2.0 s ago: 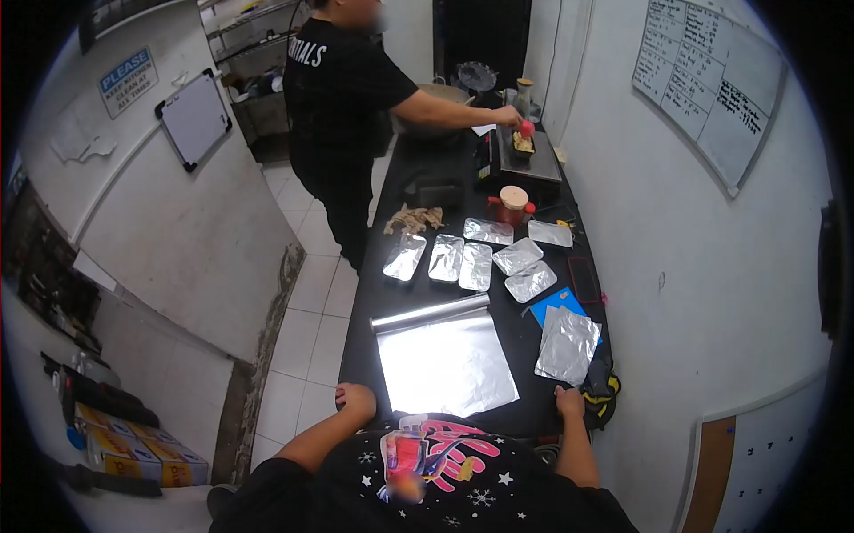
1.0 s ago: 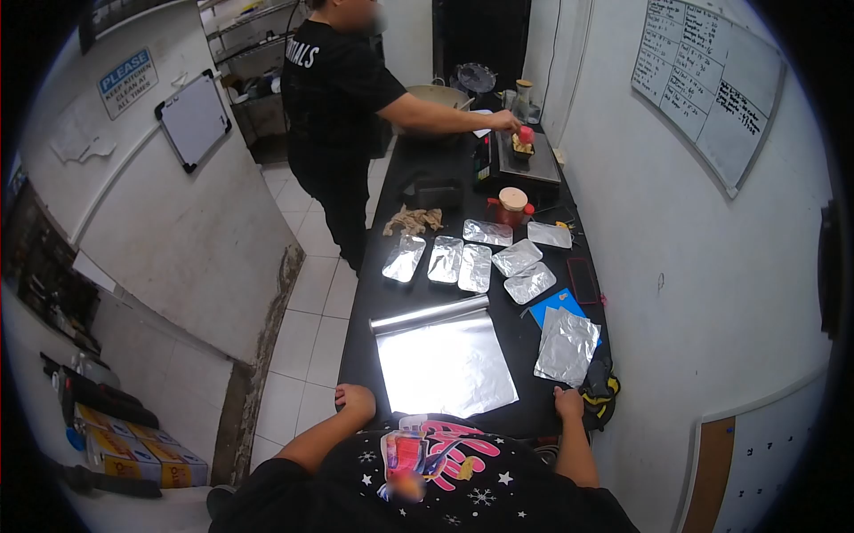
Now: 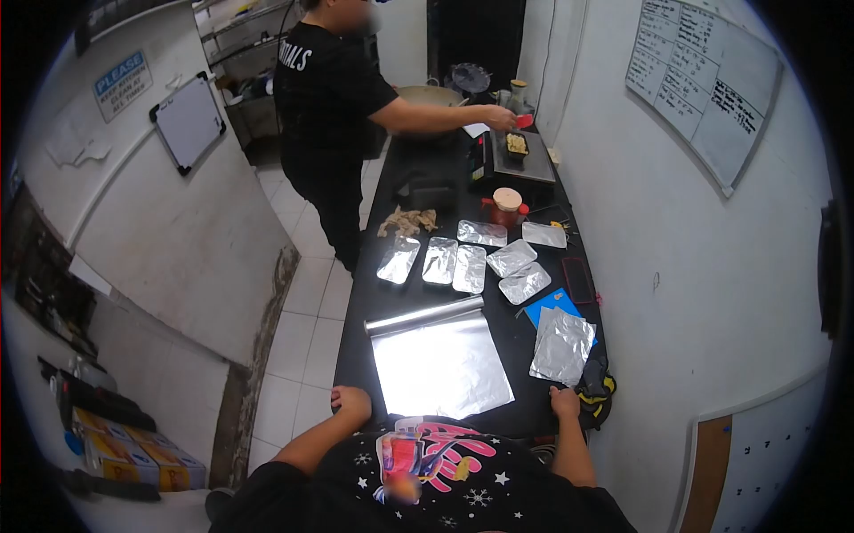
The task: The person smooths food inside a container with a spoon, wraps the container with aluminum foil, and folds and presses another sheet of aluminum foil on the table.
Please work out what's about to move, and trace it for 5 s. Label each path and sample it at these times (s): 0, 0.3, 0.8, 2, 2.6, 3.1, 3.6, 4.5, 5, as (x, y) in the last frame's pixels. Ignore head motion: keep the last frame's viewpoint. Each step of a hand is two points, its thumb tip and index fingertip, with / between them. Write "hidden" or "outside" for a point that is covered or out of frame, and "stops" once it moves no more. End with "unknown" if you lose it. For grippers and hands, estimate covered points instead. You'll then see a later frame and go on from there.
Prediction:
left hand: (353, 407)/(344, 401) (351, 408)/(344, 404) (349, 408)/(342, 403) (349, 409)/(341, 405) (350, 408)/(342, 404) (352, 406)/(343, 404) (330, 387)/(316, 372) unknown

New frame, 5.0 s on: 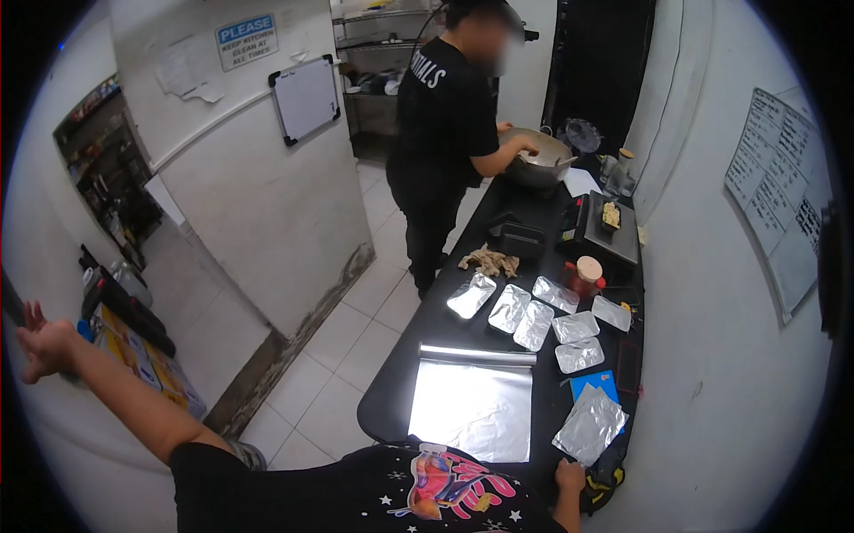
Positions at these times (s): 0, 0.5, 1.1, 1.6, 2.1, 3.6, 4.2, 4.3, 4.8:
right hand: (564, 459)/(569, 470) (565, 460)/(568, 471) (565, 459)/(568, 470) (565, 460)/(569, 470) (565, 460)/(568, 470) (553, 465)/(562, 479) (556, 466)/(562, 480) (554, 458)/(561, 472) (546, 481)/(555, 494)

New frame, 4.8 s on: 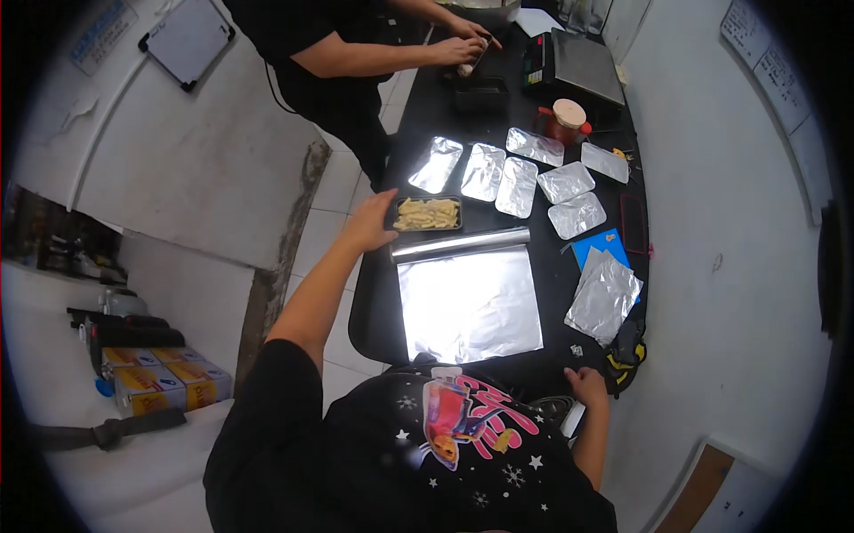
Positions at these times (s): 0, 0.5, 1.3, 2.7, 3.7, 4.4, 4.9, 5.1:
black food container with yellow food: (427, 215) (434, 215) (429, 218) (421, 226) (413, 230) (420, 231) stops
metal spoon: hidden hidden hidden hidden (446, 208) (497, 215) (444, 233) (444, 231)
left hand: (393, 233)/(395, 190) (407, 236)/(426, 191) (406, 244)/(417, 191) (402, 257)/(393, 202) (411, 258)/(386, 205) (404, 259)/(381, 212) stops
right hand: (565, 371)/(577, 383) (543, 412)/(552, 426) (541, 404)/(547, 418) (531, 387)/(541, 402) (417, 202)/(435, 191) (482, 228)/(475, 234) (462, 242)/(458, 237) (462, 238)/(461, 235)

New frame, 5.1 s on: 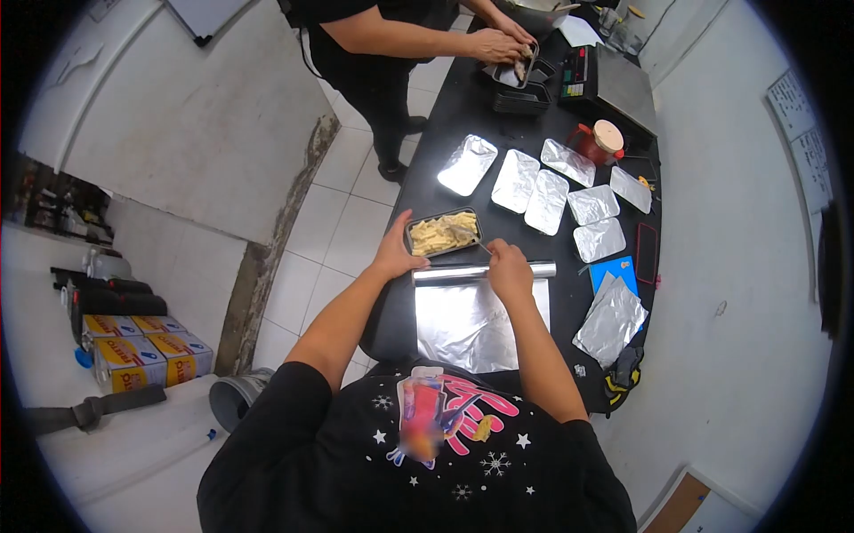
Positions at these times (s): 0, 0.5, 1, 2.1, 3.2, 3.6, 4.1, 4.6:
metal spoon: (475, 240) (472, 238) (448, 256) (460, 243) (455, 240) (458, 249) (457, 244) (465, 247)
right hand: (493, 251)/(491, 247) (485, 248)/(485, 246) (465, 263)/(465, 261) (462, 250)/(463, 250) (473, 251)/(473, 249) (475, 257)/(475, 256) (472, 251)/(472, 250) (483, 259)/(483, 255)

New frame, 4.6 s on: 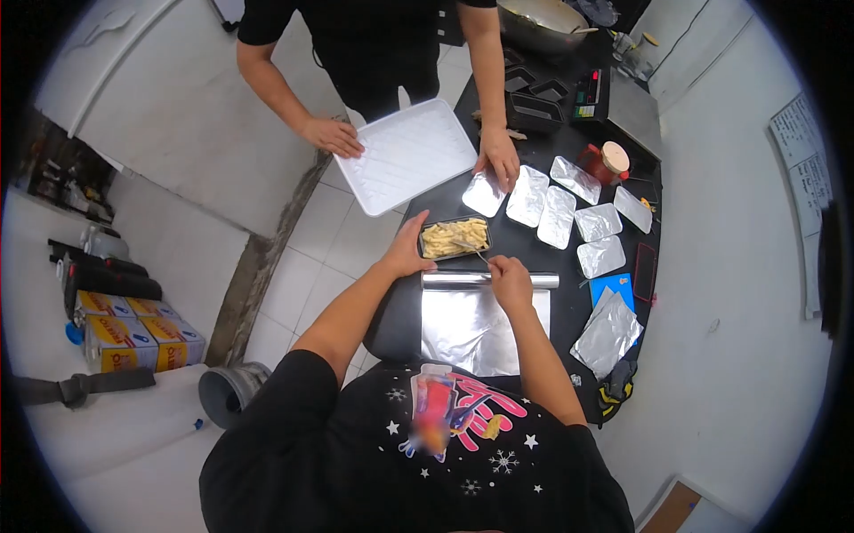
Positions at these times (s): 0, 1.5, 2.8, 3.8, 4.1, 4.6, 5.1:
metal spoon: (476, 252) (467, 257) (461, 245) (489, 250) (484, 251) (465, 247) (484, 207)
right hand: (492, 264)/(493, 261) (478, 261)/(479, 260) (478, 252)/(474, 252) (506, 265)/(504, 260) (497, 261)/(493, 255) (485, 256)/(481, 252) (498, 223)/(495, 218)

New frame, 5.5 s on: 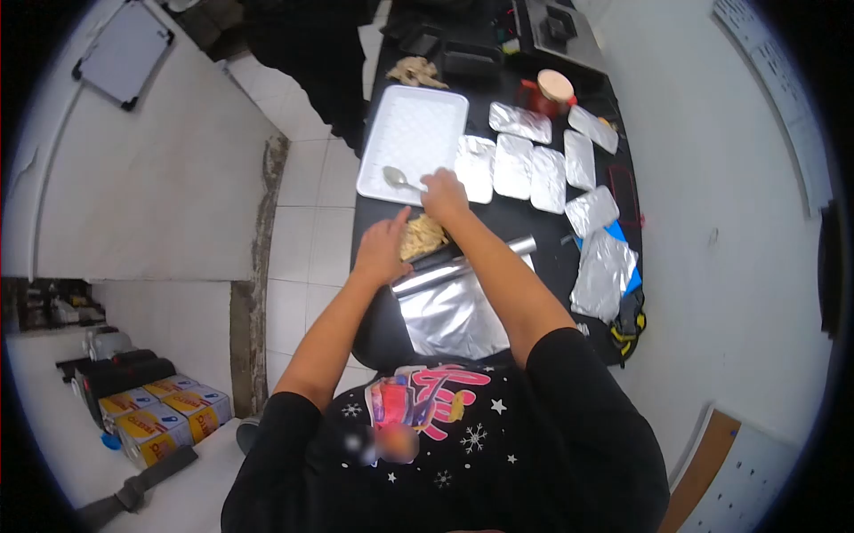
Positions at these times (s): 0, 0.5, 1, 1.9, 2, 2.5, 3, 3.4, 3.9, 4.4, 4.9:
black food container with yellow food: (419, 237) (415, 232) (508, 319) (503, 321) (503, 322) (490, 327) (490, 327) (489, 325) stops
cut sheet of aluminum foil: (603, 276) (603, 276) (605, 276) (614, 284) (618, 288) (569, 296) (480, 305) stops
left hand: (408, 270)/(406, 210) (395, 262)/(393, 199) (475, 333)/(504, 290) (474, 337)/(500, 293) (475, 339)/(501, 294) (523, 300)/(511, 241) (444, 308)/(426, 264) (486, 321)/(501, 297) (484, 336)/(491, 292) stops
right hand: (429, 193)/(428, 185) (590, 274)/(593, 267) (582, 314)/(598, 287) (612, 313)/(615, 311) (617, 315)/(620, 312) (633, 313)/(639, 307) (533, 296)/(535, 297) (527, 299)/(529, 300) (526, 296)/(528, 299) (504, 316)/(504, 299) (486, 319)/(495, 290)

